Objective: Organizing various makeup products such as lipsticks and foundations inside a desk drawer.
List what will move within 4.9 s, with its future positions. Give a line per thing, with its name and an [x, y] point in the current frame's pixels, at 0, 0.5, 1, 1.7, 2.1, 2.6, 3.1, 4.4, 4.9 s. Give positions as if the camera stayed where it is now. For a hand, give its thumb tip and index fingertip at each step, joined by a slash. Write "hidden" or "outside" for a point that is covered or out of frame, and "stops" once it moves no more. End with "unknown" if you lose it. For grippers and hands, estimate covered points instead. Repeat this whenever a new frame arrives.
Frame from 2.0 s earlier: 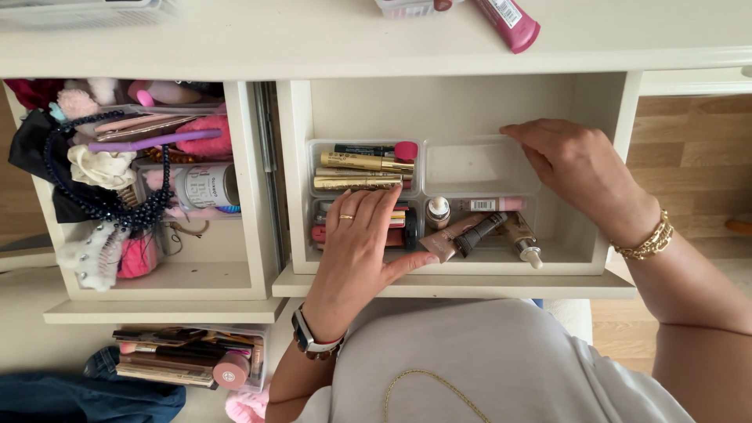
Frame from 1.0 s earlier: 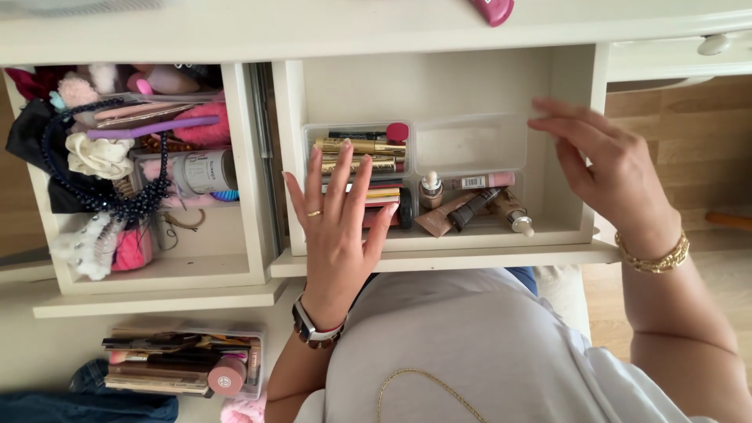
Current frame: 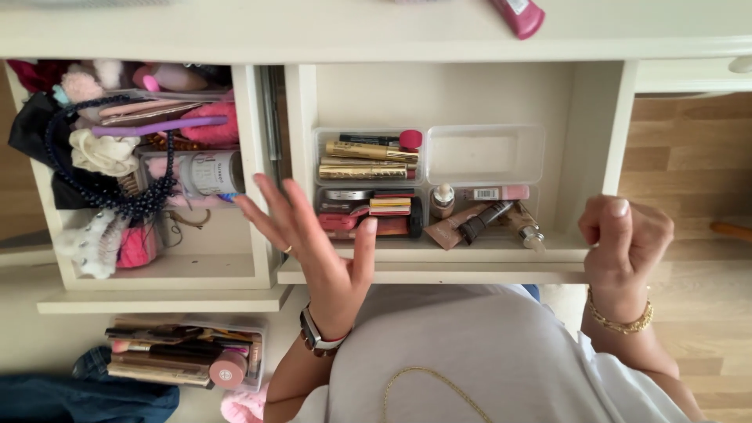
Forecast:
small pink-capped lip product: [410, 139] [410, 139] [410, 139] [410, 139] [411, 139] [412, 140] [407, 137] [528, 108] [559, 132]
left hand: [372, 219]/[296, 179] [323, 277]/[236, 216] [327, 212]/[254, 171] [345, 193]/[328, 150] [354, 195]/[340, 203] [354, 194]/[342, 181] [354, 199]/[347, 176] [350, 144]/[354, 135] [439, 156]/[429, 163]
right hand: [622, 195]/[587, 238] [600, 189]/[573, 220] [574, 183]/[557, 185] [442, 161]/[422, 146] [402, 159]/[401, 143] [409, 145]/[403, 132] [412, 151]/[408, 135] [506, 135]/[507, 138] [546, 170]/[537, 166]

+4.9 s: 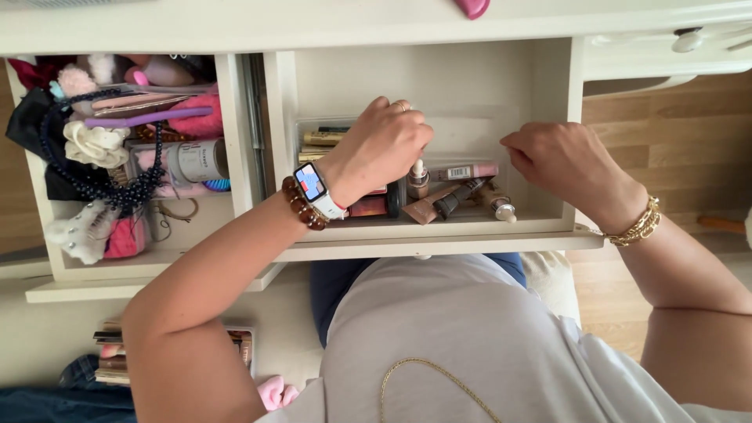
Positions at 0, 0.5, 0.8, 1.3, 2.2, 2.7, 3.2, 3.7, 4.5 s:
empty clear plastic tray: [463, 139] [470, 109] [474, 94] [325, 103] [264, 179] [241, 170] [249, 165] [269, 168] [472, 181]
clear tray of foundation tubes and bottles: [459, 192] [459, 192] [459, 192] [464, 192] [414, 74] [353, 79] [352, 82] [356, 85] [343, 90]
small pink-capped lip product: [522, 109] [552, 129] [583, 123] hidden hidden hidden hidden [429, 79] [546, 158]
left hand: [417, 141]/[409, 148] [458, 159]/[457, 65] [446, 148]/[462, 59] [328, 153]/[296, 63] [271, 217]/[265, 140] [255, 212]/[239, 134] [256, 207]/[242, 130] [275, 209]/[256, 128] [422, 183]/[416, 126]
right hand: [516, 148]/[508, 146] [529, 121]/[516, 115] [556, 120]/[545, 108] [504, 167]/[488, 167] [467, 60]/[451, 60] [395, 51]/[386, 61] [396, 60]/[372, 66] [412, 59]/[424, 80] [530, 157]/[511, 146]

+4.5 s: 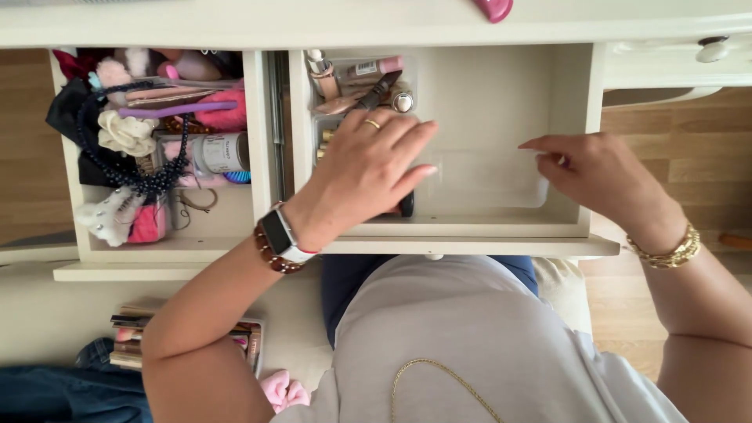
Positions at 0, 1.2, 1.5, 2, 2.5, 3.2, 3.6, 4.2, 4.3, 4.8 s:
empty clear plastic tray: [485, 179] [467, 197] stops
small pink-capped lip product: [560, 160] hidden hidden [512, 159] [483, 189] hidden hidden [455, 196] [452, 197] [430, 197]
left hand: [435, 178]/[431, 120] [409, 215]/[412, 194] [398, 192]/[404, 173] [389, 180]/[389, 168] [390, 182]/[394, 168] [382, 176]/[388, 161] [378, 172]/[385, 154] [411, 220]/[406, 226] [408, 221]/[401, 227] [369, 162]/[370, 156]
right hand: [544, 158]/[525, 146] [545, 109]/[529, 95] [491, 161]/[484, 154] [481, 166]/[474, 156] [520, 134]/[516, 123] [508, 189]/[504, 185] [500, 190]/[504, 184] [460, 195]/[442, 189] [454, 201]/[444, 188] [438, 198]/[432, 186]

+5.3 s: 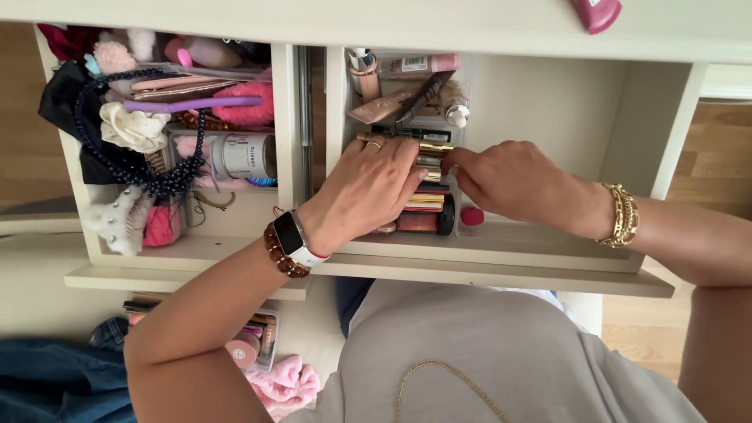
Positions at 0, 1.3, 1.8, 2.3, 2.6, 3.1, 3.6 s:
dark red lip pencil: hidden hidden hidden [439, 171] [476, 172] [544, 175] [543, 210]
gold makeup tube: [423, 174] [405, 153] [411, 144] [413, 153] [417, 158] [424, 176] [447, 189]
left hand: [419, 175]/[402, 162] [423, 169]/[400, 162] [426, 162]/[403, 159] [426, 164]/[405, 161] [430, 169]/[408, 160] [430, 182]/[418, 158] [431, 177]/[407, 180]
right hand: [461, 177]/[457, 169] [456, 177]/[463, 163] [457, 177]/[459, 171] [459, 171]/[455, 165] [447, 184]/[453, 172] [565, 187]/[569, 170] [572, 221]/[562, 204]

